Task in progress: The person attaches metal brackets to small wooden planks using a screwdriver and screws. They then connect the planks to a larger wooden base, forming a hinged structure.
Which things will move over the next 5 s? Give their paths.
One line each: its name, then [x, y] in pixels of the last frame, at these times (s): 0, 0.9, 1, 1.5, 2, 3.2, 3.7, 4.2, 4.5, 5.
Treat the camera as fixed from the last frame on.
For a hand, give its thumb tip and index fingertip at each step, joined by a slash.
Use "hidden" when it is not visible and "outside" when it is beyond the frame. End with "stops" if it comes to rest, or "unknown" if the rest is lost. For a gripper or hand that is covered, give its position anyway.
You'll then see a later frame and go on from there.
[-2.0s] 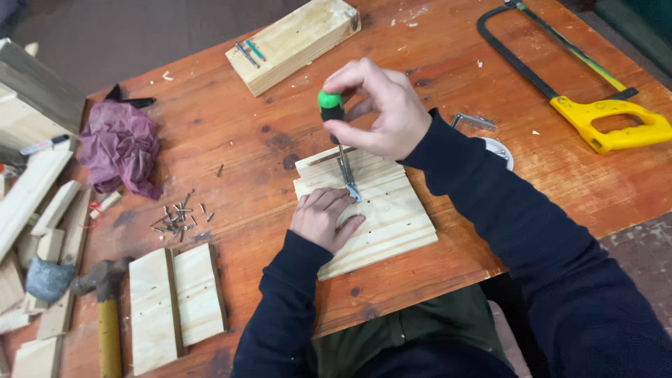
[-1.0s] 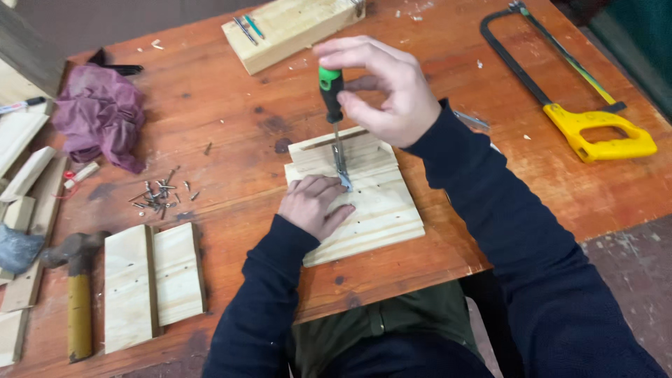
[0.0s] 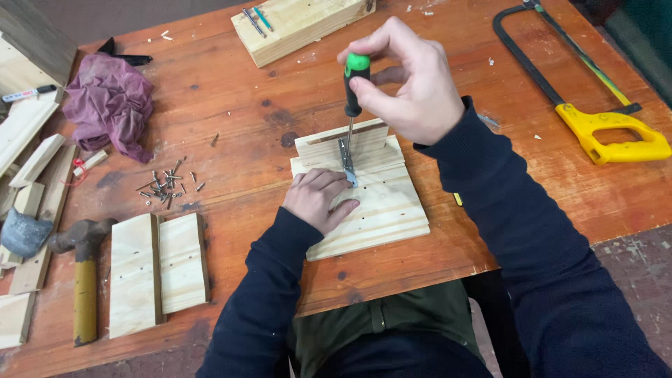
green and black screwdriver: [353, 107] [335, 111] [343, 109] [496, 114] [451, 193] [434, 188] stops
left hand: [358, 202]/[349, 186] [357, 205]/[350, 187] [363, 210]/[354, 189] [375, 248]/[377, 207] [379, 250]/[376, 207] [361, 214]/[352, 191] [362, 210]/[351, 192] [352, 203]/[353, 189] [356, 205]/[355, 189] [355, 208]/[359, 186]
right hand: [354, 81]/[357, 57] [337, 104]/[335, 66] [343, 102]/[333, 50] [507, 130]/[558, 111] [448, 216]/[469, 221] [440, 167]/[442, 164] [361, 180]/[358, 177] [362, 176]/[363, 180] [362, 182]/[370, 174] [436, 238]/[439, 197]

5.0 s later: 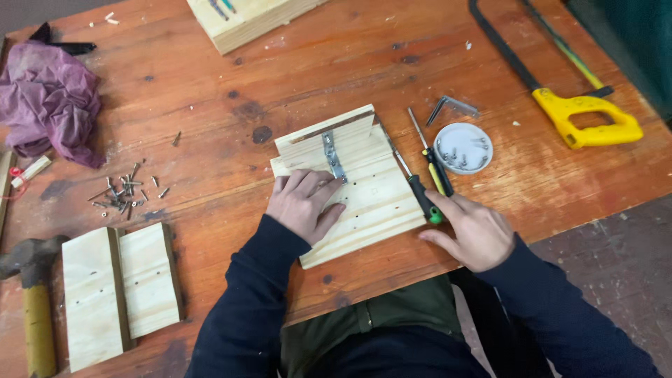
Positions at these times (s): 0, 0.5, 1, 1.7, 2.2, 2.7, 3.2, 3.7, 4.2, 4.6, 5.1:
green and black screwdriver: [415, 184] [439, 134] [375, 111] [353, 99] [352, 106] [339, 114] [332, 113] [330, 111] [340, 112] [336, 102] [324, 111]
right hand: [423, 233]/[425, 190] [457, 141]/[465, 116] [383, 73]/[378, 24] [352, 58]/[344, 22] [344, 71]/[344, 41] [323, 108]/[328, 71] [313, 114]/[323, 67] [302, 108]/[327, 66] [345, 96]/[345, 55] [339, 63]/[338, 36] [324, 99]/[311, 54]

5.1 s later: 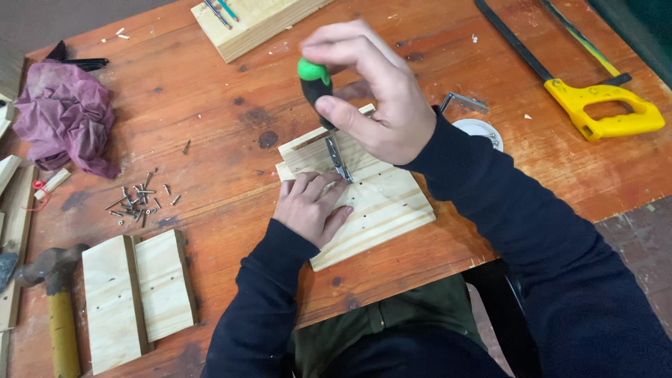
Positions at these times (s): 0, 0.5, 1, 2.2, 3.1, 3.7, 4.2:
green and black screwdriver: [324, 113] [332, 117] [327, 113] [326, 115] [330, 103] [335, 104] [335, 95]
right hand: [322, 102]/[308, 58] [329, 106]/[329, 63] [305, 115]/[327, 75] [301, 109]/[321, 77] [307, 102]/[320, 64] [319, 99]/[326, 61] [315, 85]/[327, 51]

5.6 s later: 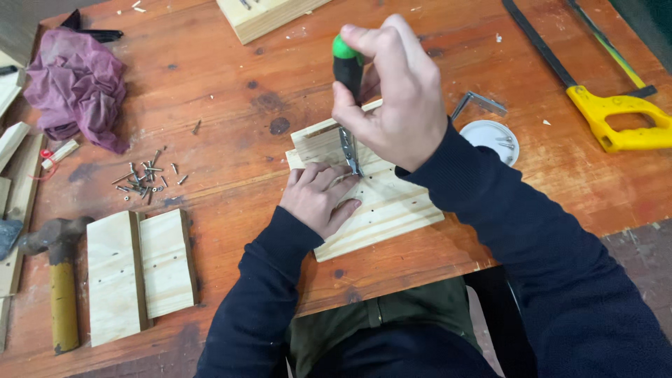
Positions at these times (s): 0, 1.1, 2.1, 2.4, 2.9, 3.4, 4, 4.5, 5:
green and black screwdriver: [349, 89] [461, 191] [446, 176] stops
wooden base with upright plank and bracket: [365, 184] [360, 167] [335, 117] [328, 104] stops
small wooden plank with two holes: [167, 264] [167, 264] [167, 264] [167, 264] [167, 264] [177, 252] [356, 203] [396, 188] [396, 188]
left hand: [361, 201]/[355, 177] [368, 233]/[374, 196] [343, 177]/[347, 142] [343, 168]/[342, 135] [244, 275]/[225, 256] [198, 318]/[149, 304] [356, 298]/[347, 248] [415, 255]/[401, 224] [392, 174]/[387, 159]
right hand: [343, 81]/[347, 35] [457, 211]/[475, 201] [389, 224]/[399, 213] [382, 228]/[392, 213] [296, 238]/[298, 224] [185, 231]/[172, 204] [370, 175]/[368, 162] [476, 97]/[476, 93] [503, 106]/[501, 101]

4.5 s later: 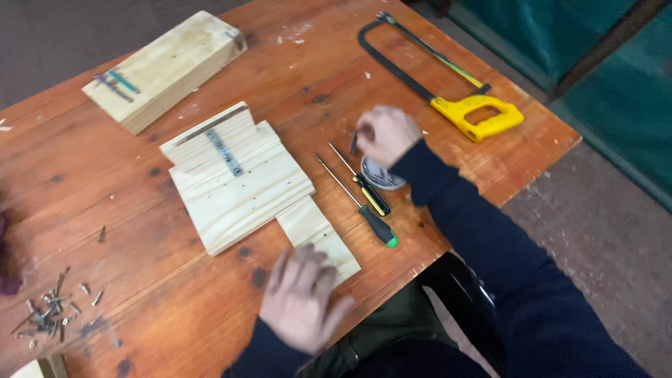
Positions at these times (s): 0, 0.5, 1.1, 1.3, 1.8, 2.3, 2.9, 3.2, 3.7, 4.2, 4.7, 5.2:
small wooden plank with two holes: [318, 238] [318, 238] [323, 241] [320, 245] [315, 244] [315, 247] [318, 246] [319, 247] [323, 248] stops
metal L-bracket: hidden hidden [346, 150] [315, 213] [311, 238] [317, 239] [319, 239] [320, 240] [327, 241] stops
left hand: [354, 299]/[334, 272] [311, 229]/[302, 216] [322, 246]/[301, 223] [315, 256]/[294, 229] [310, 262]/[293, 230] [299, 257]/[293, 232] [300, 256]/[295, 231] [298, 255]/[297, 230] [323, 283]/[304, 234] [331, 280]/[313, 231] [330, 280]/[314, 234] [323, 269]/[305, 233]
right hand: [363, 136]/[362, 132] [390, 134]/[387, 130] [357, 131]/[357, 129] [322, 191]/[321, 193] [325, 233]/[310, 217] [333, 235]/[327, 229] [331, 239]/[328, 230] [335, 243]/[327, 230] [372, 170]/[369, 163] [382, 180]/[372, 177] [381, 173]/[380, 176] [334, 201]/[328, 194]

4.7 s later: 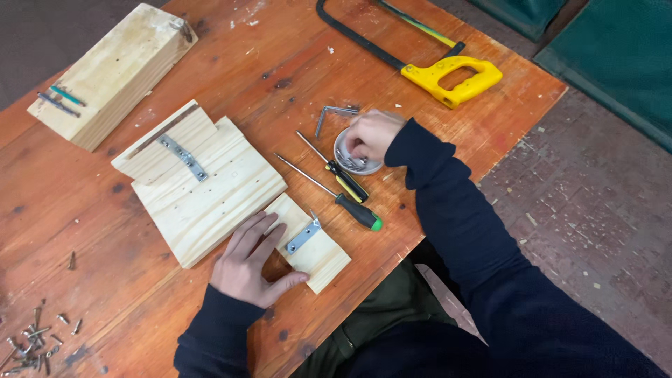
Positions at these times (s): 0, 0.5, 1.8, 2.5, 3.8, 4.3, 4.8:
small silver screw: hidden [294, 187] [300, 228] stops
left hand: [308, 275]/[285, 230] [298, 265]/[276, 230] [304, 269]/[293, 243] [303, 268]/[293, 241] [303, 270]/[292, 244] [303, 270]/[292, 242] [286, 245]/[265, 250]
right hand: [355, 153]/[354, 156] [296, 193]/[289, 186] [301, 222]/[276, 214] [301, 230]/[277, 224] [305, 232]/[265, 220] [304, 231]/[272, 211] [320, 228]/[290, 205]

